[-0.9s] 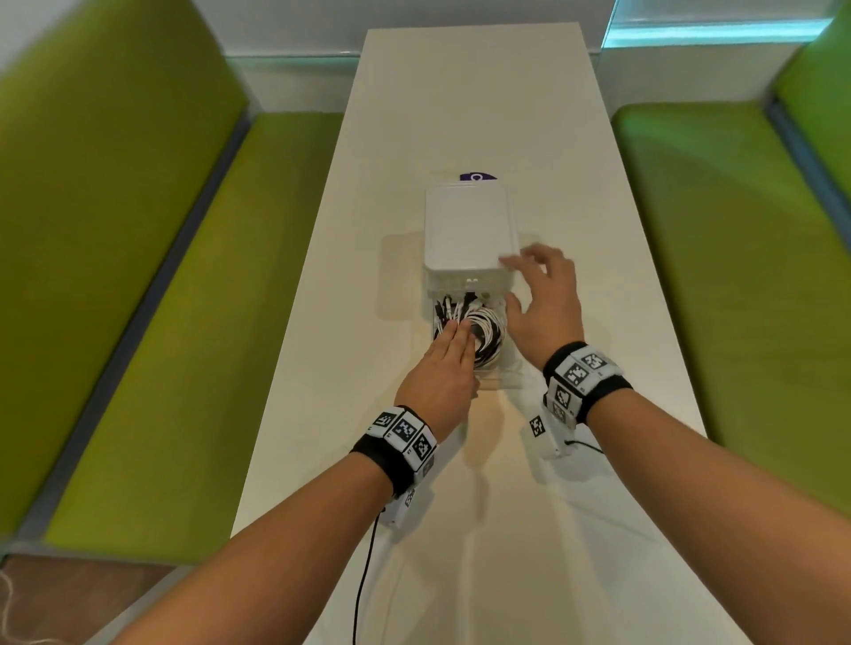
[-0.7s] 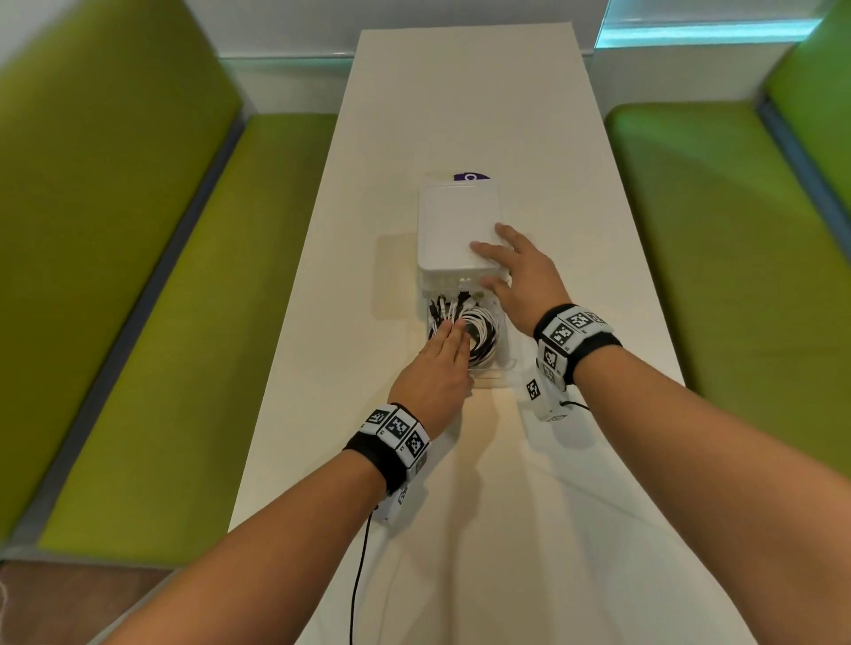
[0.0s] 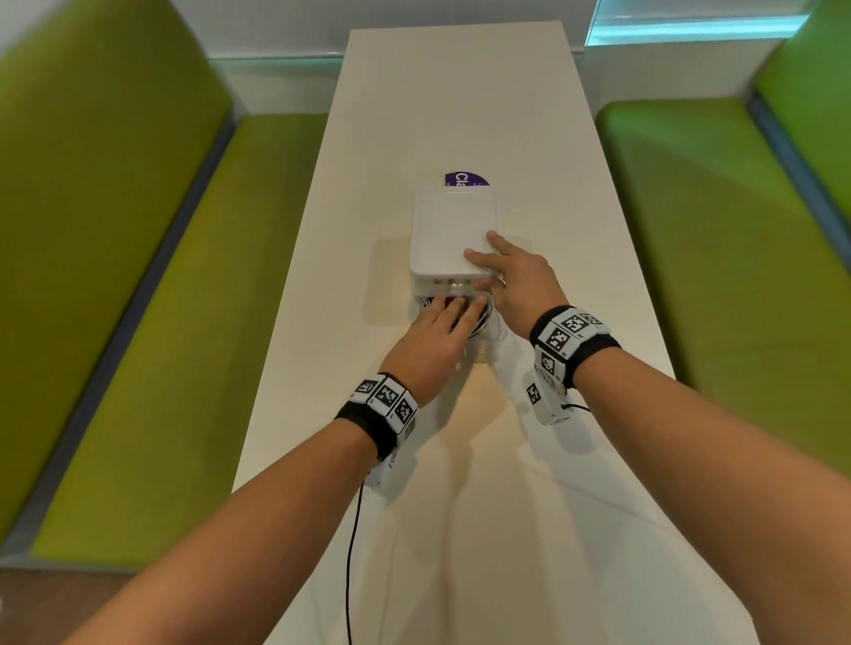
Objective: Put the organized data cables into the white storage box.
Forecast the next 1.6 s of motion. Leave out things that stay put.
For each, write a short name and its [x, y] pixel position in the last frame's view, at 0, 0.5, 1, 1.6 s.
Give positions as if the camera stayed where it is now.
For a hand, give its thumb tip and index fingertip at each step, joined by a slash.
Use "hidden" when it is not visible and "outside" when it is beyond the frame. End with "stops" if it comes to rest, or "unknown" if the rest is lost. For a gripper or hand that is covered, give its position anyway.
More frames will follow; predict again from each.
clear plastic drawer: [465, 328] [471, 320] [456, 325] [454, 309]
left hand: [453, 351]/[471, 308] [446, 330]/[459, 322] [432, 346]/[431, 260] [426, 309]/[429, 264]
right hand: [489, 276]/[469, 253] [486, 282]/[468, 259] [481, 330]/[471, 261] [475, 311]/[471, 267]

